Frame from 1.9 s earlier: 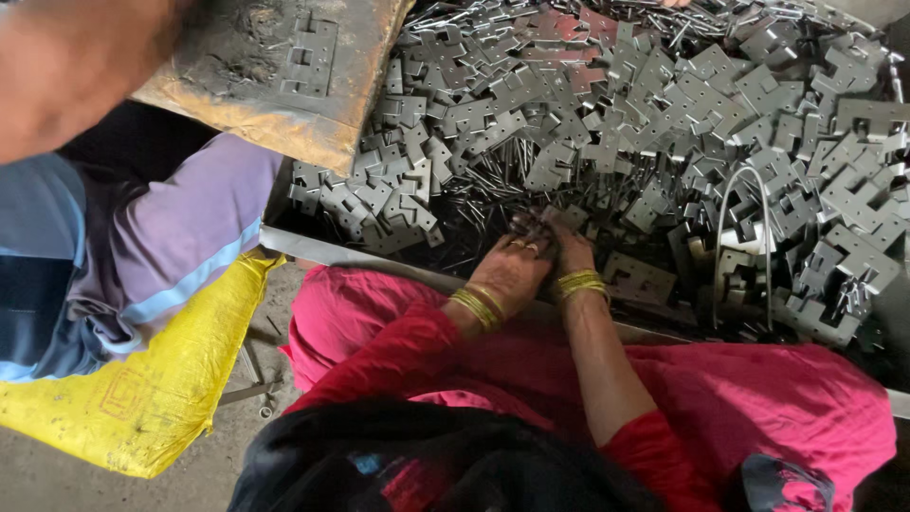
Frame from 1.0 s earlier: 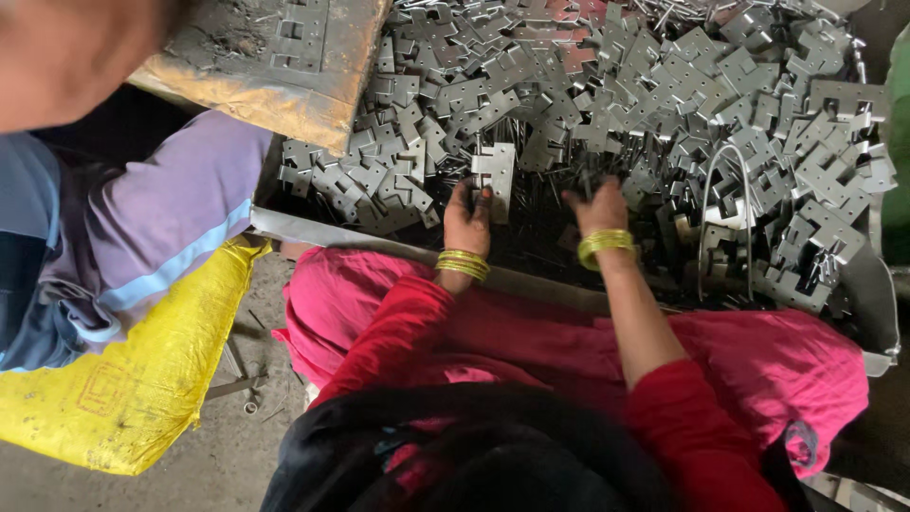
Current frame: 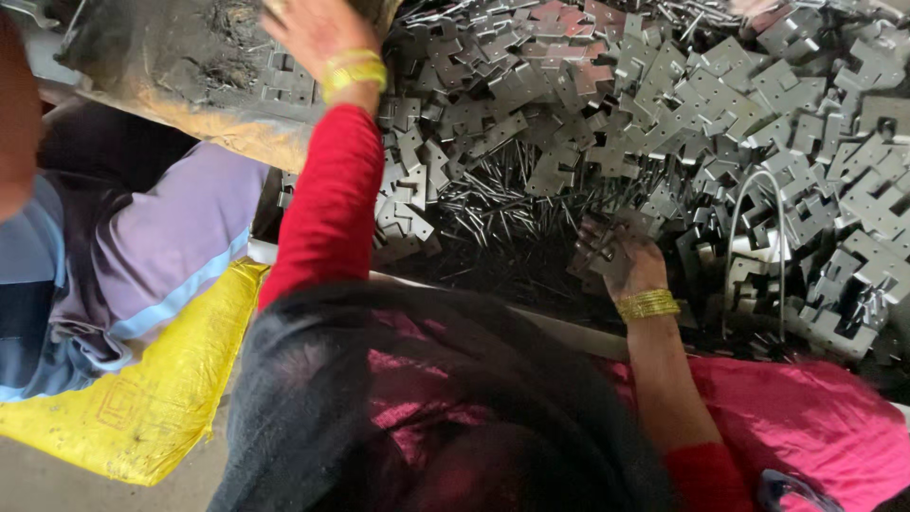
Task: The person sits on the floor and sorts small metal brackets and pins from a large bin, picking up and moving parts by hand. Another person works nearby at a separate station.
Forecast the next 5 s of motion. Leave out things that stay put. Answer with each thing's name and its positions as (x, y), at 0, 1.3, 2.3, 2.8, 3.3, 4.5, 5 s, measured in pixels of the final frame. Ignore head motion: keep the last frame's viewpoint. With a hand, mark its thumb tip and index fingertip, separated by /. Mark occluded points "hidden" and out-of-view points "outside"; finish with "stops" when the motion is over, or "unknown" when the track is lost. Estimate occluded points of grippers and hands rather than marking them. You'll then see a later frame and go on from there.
steel hinge: (611, 246) (507, 227) (493, 210) (398, 137) (287, 51) hidden hidden
steel hinge: hidden hidden hidden (711, 217) (590, 235) (465, 169) (385, 68)
right hand: (622, 232)/(616, 220) (581, 255)/(597, 238) (579, 229)/(603, 219) (675, 207)/(689, 205) (586, 226)/(594, 228) (602, 258)/(605, 257) (594, 237)/(601, 227)

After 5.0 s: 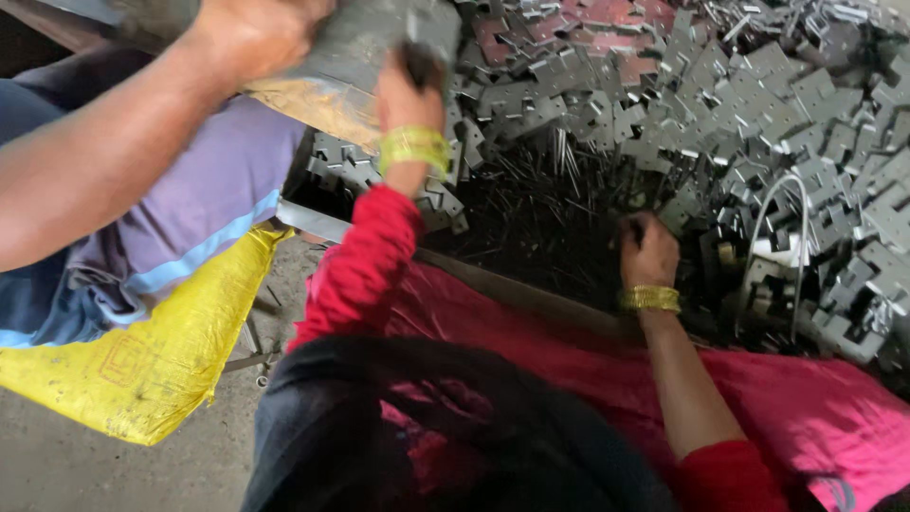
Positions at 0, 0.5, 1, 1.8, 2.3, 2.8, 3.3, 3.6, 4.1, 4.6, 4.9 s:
steel hinge: hidden hidden (599, 229) (500, 125) hidden hidden hidden hidden hidden hidden hidden
steel hinge: hidden hidden hidden hidden (613, 248) (611, 238) (572, 207) (584, 220) hidden hidden hidden
left hand: (429, 72)/(415, 56) (467, 35)/(445, 9) (568, 242)/(585, 224) (488, 143)/(509, 118) (521, 192)/(518, 186) (575, 260)/(603, 250) (556, 230)/(548, 181) (568, 234)/(568, 202) (528, 184)/(516, 173) (502, 188)/(490, 181) (516, 199)/(505, 190)
right hand: (622, 223)/(629, 213) (624, 233)/(622, 223) (629, 209)/(610, 207) (597, 246)/(606, 232) (625, 219)/(620, 218) (630, 219)/(589, 219) (576, 208)/(561, 193) (620, 202)/(573, 192) (576, 201)/(602, 207) (603, 216)/(612, 215) (606, 214)/(609, 210)

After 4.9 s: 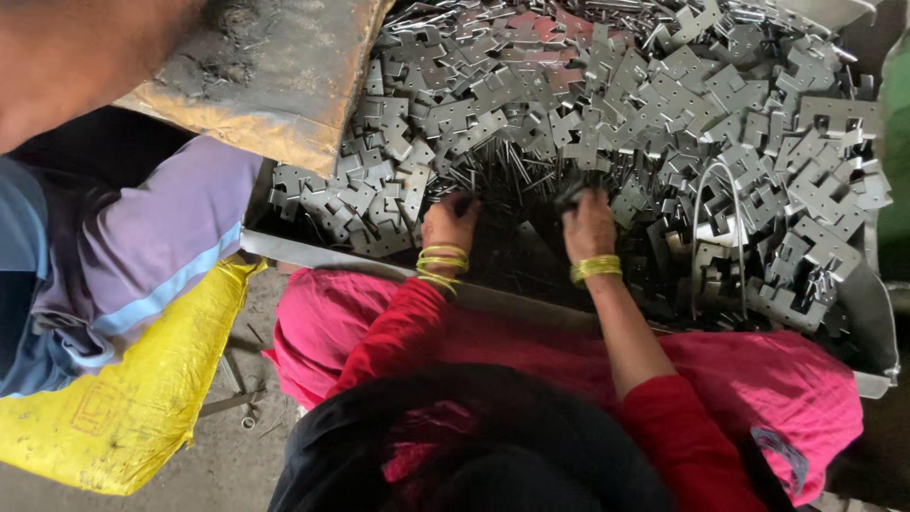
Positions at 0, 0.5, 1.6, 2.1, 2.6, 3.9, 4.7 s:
steel hinge: hidden (605, 216) (555, 214) (257, 29) (221, 56) hidden hidden
steel hinge: hidden hidden hidden hidden hidden (628, 208) (588, 217)
left hand: (481, 204)/(470, 196) (550, 216)/(544, 197) (543, 231)/(535, 215) (277, 49)/(247, 40) (503, 223)/(507, 228) (474, 151)/(463, 120) (449, 162)/(394, 135)
right hand: (571, 210)/(574, 207) (598, 203)/(587, 210) (566, 205)/(559, 206) (675, 227)/(678, 232) (525, 225)/(527, 201) (644, 172)/(629, 188) (580, 201)/(578, 196)

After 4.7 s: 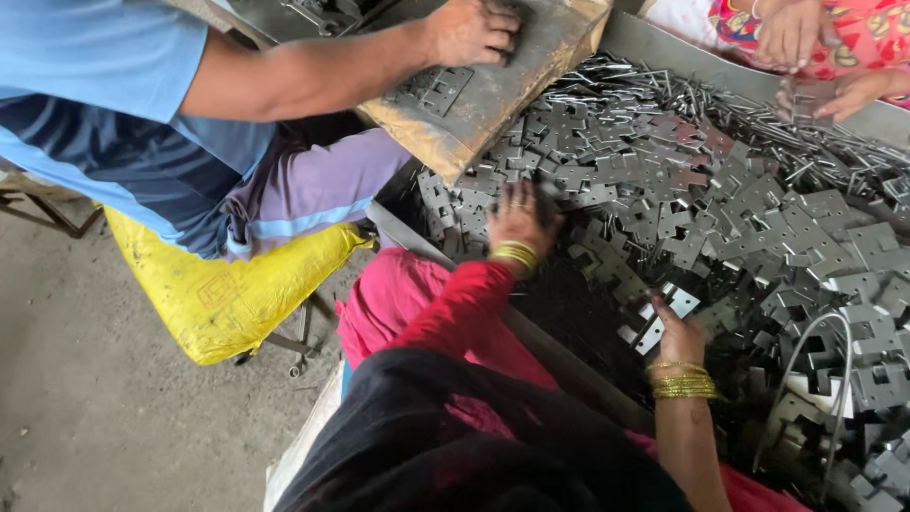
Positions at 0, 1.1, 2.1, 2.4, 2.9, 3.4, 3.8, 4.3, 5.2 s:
steel hinge: (660, 320) (693, 320) (675, 315) (669, 311) (634, 301) (552, 112) hidden hidden hidden
steel hinge: hidden hidden hidden hidden hidden hidden hidden (694, 328) (642, 329)
left hand: (555, 218)/(520, 180) (622, 261)/(623, 244) (645, 296)/(629, 279) (643, 321)/(635, 306) (619, 304)/(612, 284) (536, 129)/(530, 125) (497, 91)/(479, 65) (585, 294)/(583, 290) (608, 262)/(605, 262)
right hand: (658, 301)/(658, 297) (676, 313)/(680, 307) (700, 314)/(672, 320) (666, 308)/(665, 302) (754, 351)/(750, 366) (620, 325)/(632, 312) (642, 314)/(650, 288) (692, 312)/(699, 305) (650, 323)/(649, 329)

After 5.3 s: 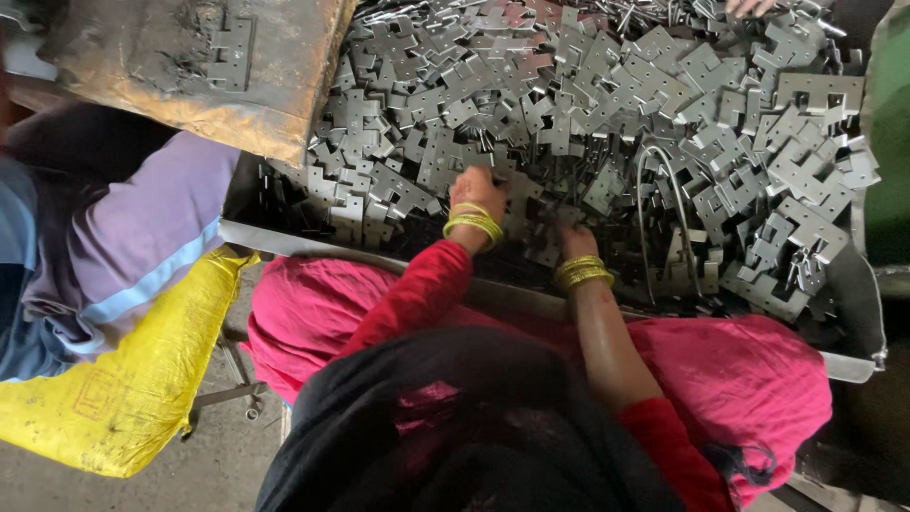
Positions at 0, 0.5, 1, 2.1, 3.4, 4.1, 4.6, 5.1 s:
U-shaped metal rod: (664, 210) (664, 210) (638, 194) (642, 205) (661, 187) (761, 250) (646, 158) (695, 221)
steel hinge: (552, 230) (518, 212) (506, 226) (278, 48) hidden hidden hidden hidden
left hand: (501, 187)/(495, 184) (507, 232)/(502, 210) (502, 221)/(499, 206) (288, 76)/(267, 67) (628, 196)/(633, 193) (708, 219)/(771, 202) (561, 175)/(622, 127) (617, 212)/(669, 196)
right hand: (560, 215)/(556, 228) (531, 216)/(532, 206) (628, 208)/(642, 204) (677, 223)/(697, 172) (567, 283)/(566, 293) (594, 277)/(601, 265) (570, 274)/(592, 268) (559, 284)/(575, 277)

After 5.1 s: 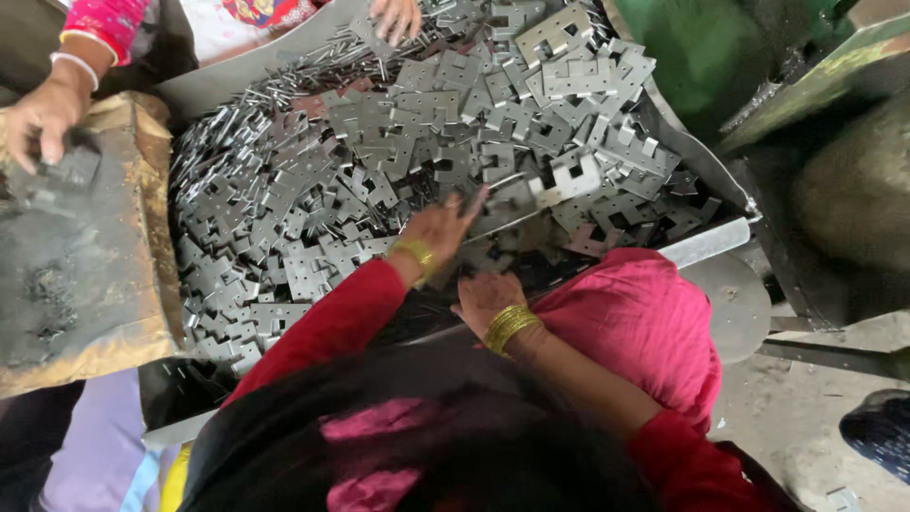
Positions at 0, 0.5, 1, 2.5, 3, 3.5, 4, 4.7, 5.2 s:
U-shaped metal rod: (509, 202) (629, 184) (461, 242) (462, 214) stops
steel hinge: hidden hidden hidden hidden (420, 239) (412, 266) (357, 283) (326, 293) (267, 289)
left hand: (457, 226)/(486, 189) (581, 189)/(608, 138) (440, 271)/(455, 211) (281, 284)/(273, 280) (357, 286)/(365, 293) (305, 250)/(308, 246) (279, 269)/(274, 262) (318, 304)/(314, 295) (260, 303)/(258, 298)
right hand: (457, 310)/(470, 294) (455, 311)/(470, 294) (483, 317)/(497, 305) (395, 276)/(411, 259) (408, 224)/(402, 219) (402, 248)/(406, 251) (351, 254)/(344, 260) (370, 253)/(391, 208) (350, 255)/(340, 239)

